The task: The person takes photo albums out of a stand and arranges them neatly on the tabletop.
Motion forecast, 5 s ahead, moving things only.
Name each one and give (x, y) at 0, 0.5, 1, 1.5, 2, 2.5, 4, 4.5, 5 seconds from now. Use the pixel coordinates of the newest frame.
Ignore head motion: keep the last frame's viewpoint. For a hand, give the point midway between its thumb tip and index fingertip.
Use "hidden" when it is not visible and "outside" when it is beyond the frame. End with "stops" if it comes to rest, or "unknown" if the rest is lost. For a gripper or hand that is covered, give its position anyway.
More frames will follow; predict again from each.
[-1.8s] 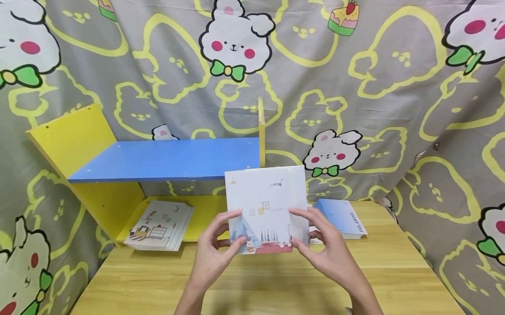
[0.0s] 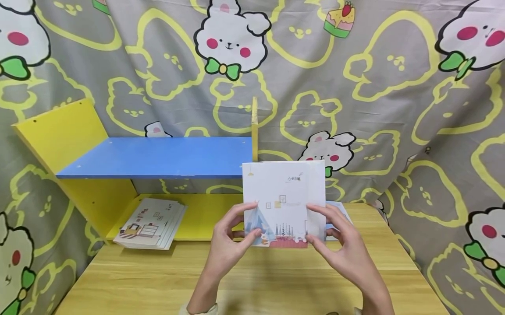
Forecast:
stack of white albums with blue and pink winter scene: (283, 204) (289, 204) (296, 204) (300, 205) (302, 207) (309, 209) (316, 218) (318, 220) (325, 226)
left hand: (259, 219) (263, 219) (269, 220) (274, 220) (279, 221) (285, 223) (293, 229) (296, 230) (303, 235)
right hand: (309, 225) (314, 225) (323, 225) (328, 225) (329, 226) (335, 229) (343, 232) (346, 232) (351, 238)

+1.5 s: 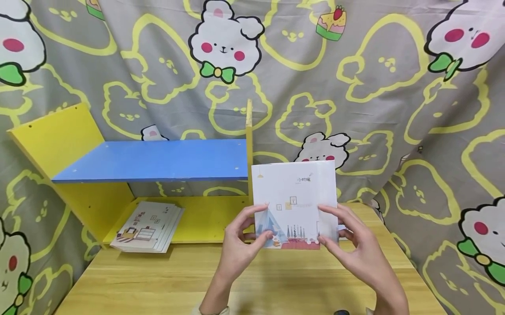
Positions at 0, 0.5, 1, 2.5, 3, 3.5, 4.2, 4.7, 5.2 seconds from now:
stack of white albums with blue and pink winter scene: (295, 206) (297, 207) (304, 209) (311, 218) (313, 220) (320, 226) (327, 233) (333, 238) (341, 246)
left hand: (269, 221) (274, 222) (280, 224) (289, 229) (291, 231) (298, 235) (306, 243) (312, 250) (319, 257)
right hand: (322, 225) (323, 226) (329, 229) (338, 231) (341, 231) (346, 237) (355, 242) (359, 247) (367, 256)

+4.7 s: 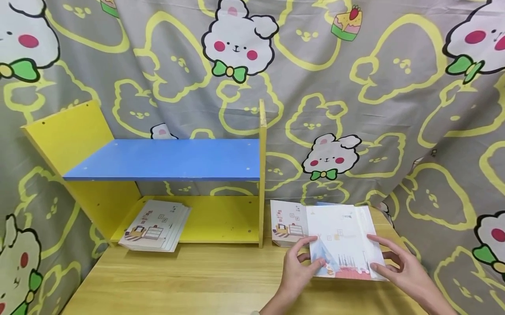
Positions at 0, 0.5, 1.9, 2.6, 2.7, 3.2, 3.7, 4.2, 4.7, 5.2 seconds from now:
stack of white albums with blue and pink winter scene: (345, 242) (355, 251) (366, 270) (370, 277) (369, 277) (370, 279) (368, 280) (368, 281) (368, 283) (371, 286)
left hand: (323, 253) (331, 261) (349, 280) (350, 288) (350, 288) (352, 290) (352, 291) (352, 291) (352, 290) (345, 285)
right hand: (372, 251) (379, 260) (395, 276) (396, 284) (396, 285) (396, 288) (396, 289) (397, 291) (395, 285) (388, 270)

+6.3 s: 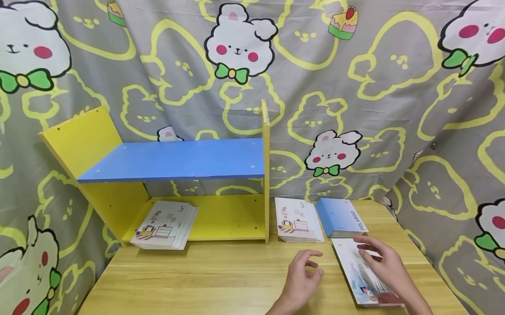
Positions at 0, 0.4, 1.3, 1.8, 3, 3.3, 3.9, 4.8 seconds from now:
left hand: (326, 267) (319, 262) (293, 245) (281, 241) (247, 232) (239, 230) (223, 226) (205, 223)
right hand: (358, 246) (347, 241) (326, 232) (318, 231) (300, 228) (294, 227) (282, 226) (268, 229)

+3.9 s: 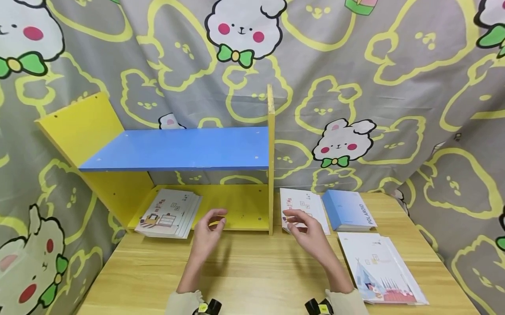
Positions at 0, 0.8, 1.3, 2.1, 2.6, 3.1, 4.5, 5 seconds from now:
left hand: (226, 219) (207, 215) (197, 218) (183, 220) (174, 221) (165, 221) (143, 226) (139, 229)
right hand: (286, 221) (271, 223) (261, 225) (250, 227) (243, 229) (235, 229) (222, 230) (213, 231)

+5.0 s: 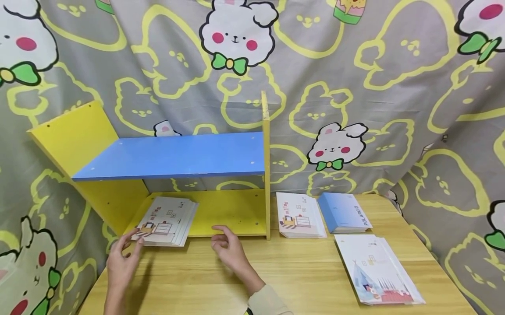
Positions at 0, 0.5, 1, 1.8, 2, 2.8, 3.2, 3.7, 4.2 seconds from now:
right hand: (211, 237) (202, 240) (198, 241) (189, 239) (186, 238) (181, 236) (178, 236) stops

